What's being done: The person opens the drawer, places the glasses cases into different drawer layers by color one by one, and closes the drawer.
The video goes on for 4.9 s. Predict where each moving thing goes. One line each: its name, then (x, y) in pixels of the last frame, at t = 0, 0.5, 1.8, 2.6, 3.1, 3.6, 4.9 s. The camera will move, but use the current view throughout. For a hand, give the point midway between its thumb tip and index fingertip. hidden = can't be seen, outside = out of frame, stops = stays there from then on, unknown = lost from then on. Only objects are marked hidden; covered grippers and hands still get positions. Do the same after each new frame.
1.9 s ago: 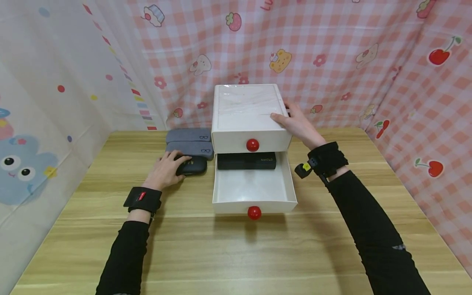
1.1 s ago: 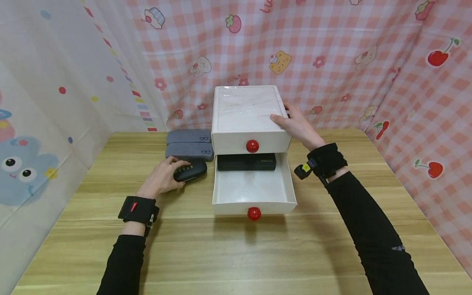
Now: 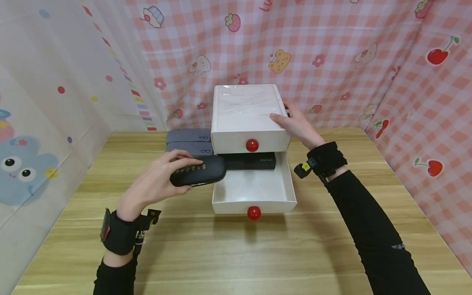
black oval glasses case with gold lettering: (198, 171) (233, 173) (252, 183) (249, 180) (249, 180) (249, 180) hidden
white drawer with red knob: (254, 201) (254, 201) (254, 201) (254, 201) (254, 201) (254, 191) (251, 165)
left hand: (197, 175) (228, 177) (254, 188) (261, 207) (257, 206) (255, 193) (251, 164)

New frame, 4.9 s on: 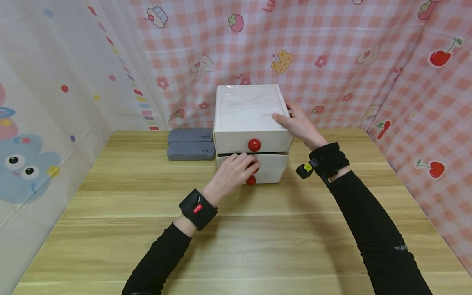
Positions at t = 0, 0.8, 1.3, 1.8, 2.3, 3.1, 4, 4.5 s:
left hand: (253, 163) (255, 166) (253, 188) (248, 177) (250, 175) (251, 176) (252, 177) (253, 184)

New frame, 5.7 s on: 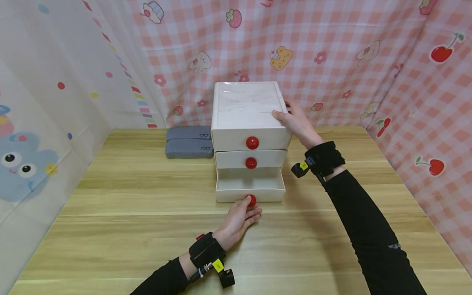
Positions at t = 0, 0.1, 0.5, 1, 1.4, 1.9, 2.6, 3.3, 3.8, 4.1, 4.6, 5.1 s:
gray glasses case: (190, 148) (190, 148) (190, 148) (190, 148) (190, 148) (190, 148) (190, 148) (190, 150) (188, 156) (185, 160) (189, 176) (217, 181)
white drawer with red knob: (250, 190) (251, 190) (251, 194) (251, 200) stops
left hand: (250, 196) (251, 195) (252, 200) (252, 209) (251, 222) (216, 182) (199, 146) (196, 151) (192, 156) (186, 160) (188, 177) (216, 182)

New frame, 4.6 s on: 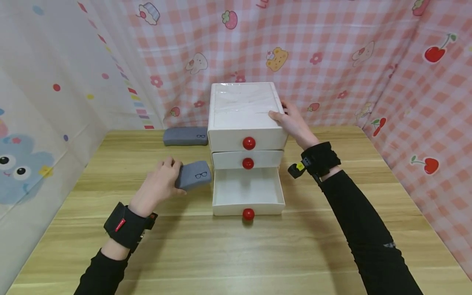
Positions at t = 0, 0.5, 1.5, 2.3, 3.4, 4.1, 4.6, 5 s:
gray glasses case: (186, 177) (213, 182) (250, 186) (247, 189) (249, 172) stops
left hand: (185, 178) (213, 182) (251, 187) (252, 196) (249, 181) (201, 161) (189, 141) (191, 142)

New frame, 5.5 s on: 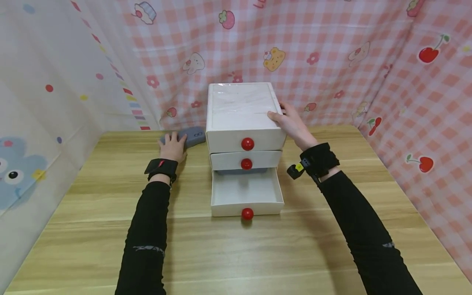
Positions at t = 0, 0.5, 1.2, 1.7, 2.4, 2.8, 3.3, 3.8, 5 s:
gray glasses case: (184, 138) (182, 142) (180, 151) (174, 162) (169, 178) (173, 183) (197, 186) (232, 186) (246, 187)
left hand: (188, 143) (187, 146) (184, 150) (177, 159) (169, 176) (172, 181) (195, 183) (226, 183) (241, 186)

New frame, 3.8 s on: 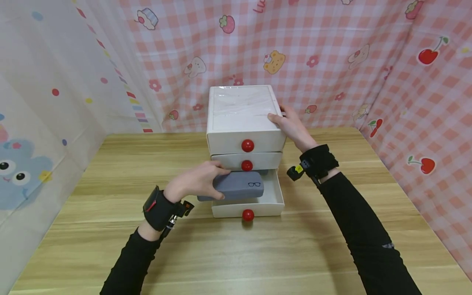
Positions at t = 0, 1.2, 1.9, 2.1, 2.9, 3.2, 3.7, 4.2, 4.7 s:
gray glasses case: (232, 186) (246, 188) (245, 185) (245, 185) (245, 185) (245, 185) (245, 185) (245, 185) hidden
white drawer with red knob: (248, 204) (248, 204) (248, 204) (248, 204) (248, 205) (248, 205) (250, 201) (247, 191) (246, 184)
left hand: (227, 184) (242, 187) (244, 209) (244, 220) (249, 210) (249, 209) (251, 205) (248, 195) (247, 187)

